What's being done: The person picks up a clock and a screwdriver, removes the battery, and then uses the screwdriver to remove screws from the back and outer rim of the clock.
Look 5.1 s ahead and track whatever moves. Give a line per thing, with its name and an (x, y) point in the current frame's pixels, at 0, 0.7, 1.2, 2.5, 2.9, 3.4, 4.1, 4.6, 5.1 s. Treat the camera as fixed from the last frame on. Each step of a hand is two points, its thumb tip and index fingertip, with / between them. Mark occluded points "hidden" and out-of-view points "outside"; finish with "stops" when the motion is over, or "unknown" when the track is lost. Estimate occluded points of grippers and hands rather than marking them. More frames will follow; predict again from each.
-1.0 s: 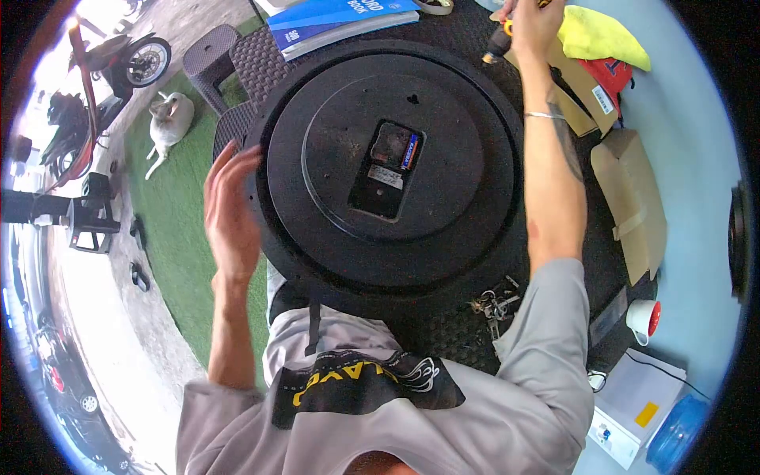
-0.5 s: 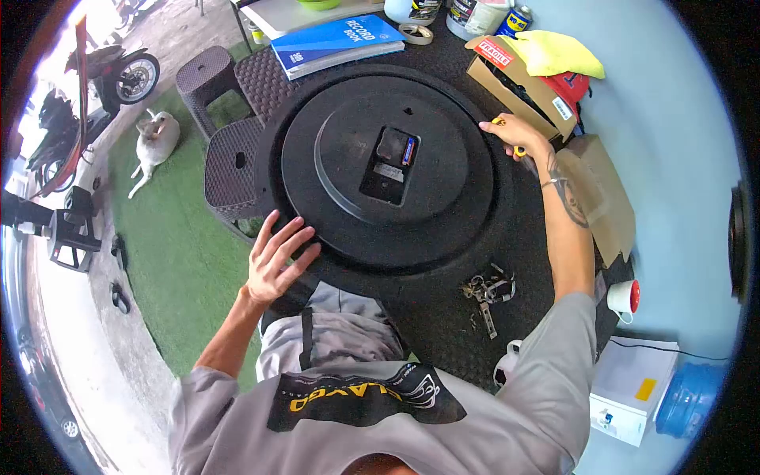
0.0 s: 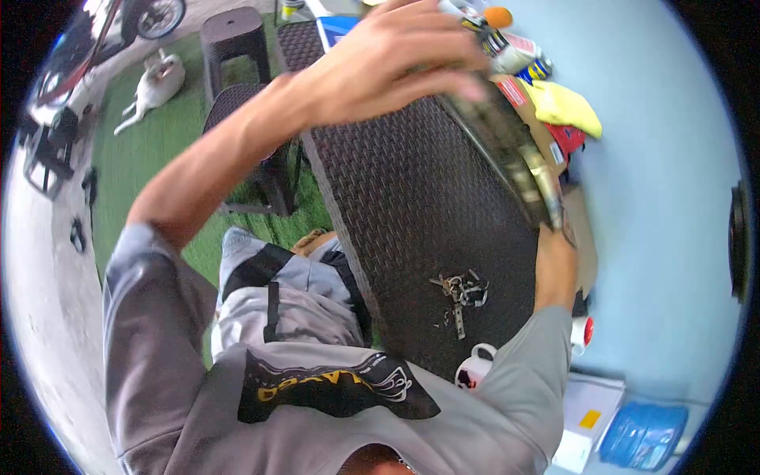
round wall clock with gold rim and black back: (499, 137) (512, 95) (510, 95) (412, 161) (397, 167) (388, 171) stops
yellow and black electric screwdriver: hidden hidden hidden (537, 118) (507, 91) (503, 91) (504, 94) (496, 80) (494, 82)
left hand: (471, 100)/(470, 75) (569, 36)/(550, 19) (567, 36)/(551, 20) (320, 220)/(332, 189) (457, 107)/(458, 101) (459, 115)/(461, 108) (461, 116)/(465, 111) (460, 116)/(463, 107) (461, 119)/(459, 105)
right hand: (514, 164)/(507, 164) (513, 171)/(509, 173) (512, 170)/(509, 170) (556, 86)/(551, 91) (527, 69)/(524, 71) (520, 69)/(518, 72) (528, 72)/(523, 74) (520, 63)/(509, 62) (519, 65)/(510, 66)

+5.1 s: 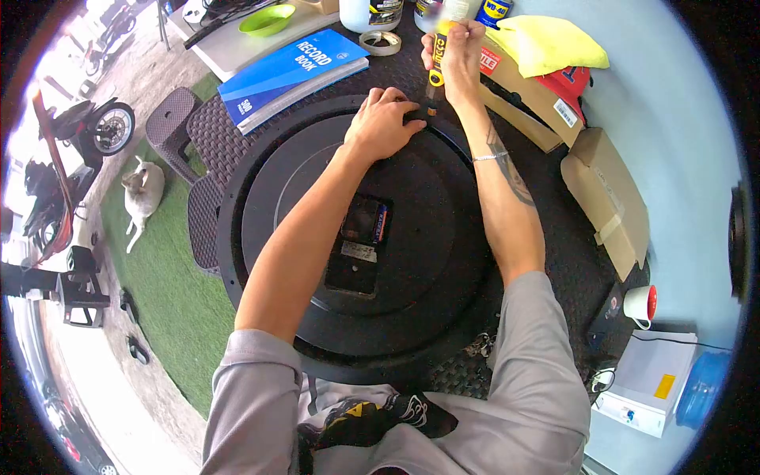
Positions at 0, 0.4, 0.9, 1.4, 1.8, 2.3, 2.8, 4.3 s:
yellow and black electric screwdriver: (438, 62) (447, 58) (446, 8) (437, 61) (438, 63) (443, 64) (449, 66) (467, 55)
right hand: (458, 21)/(449, 26) (458, 26)/(441, 33) (435, 21)/(436, 28) (450, 25)/(433, 36) (455, 26)/(431, 32) (464, 29)/(439, 30) (456, 28)/(444, 29) (488, 24)/(463, 24)

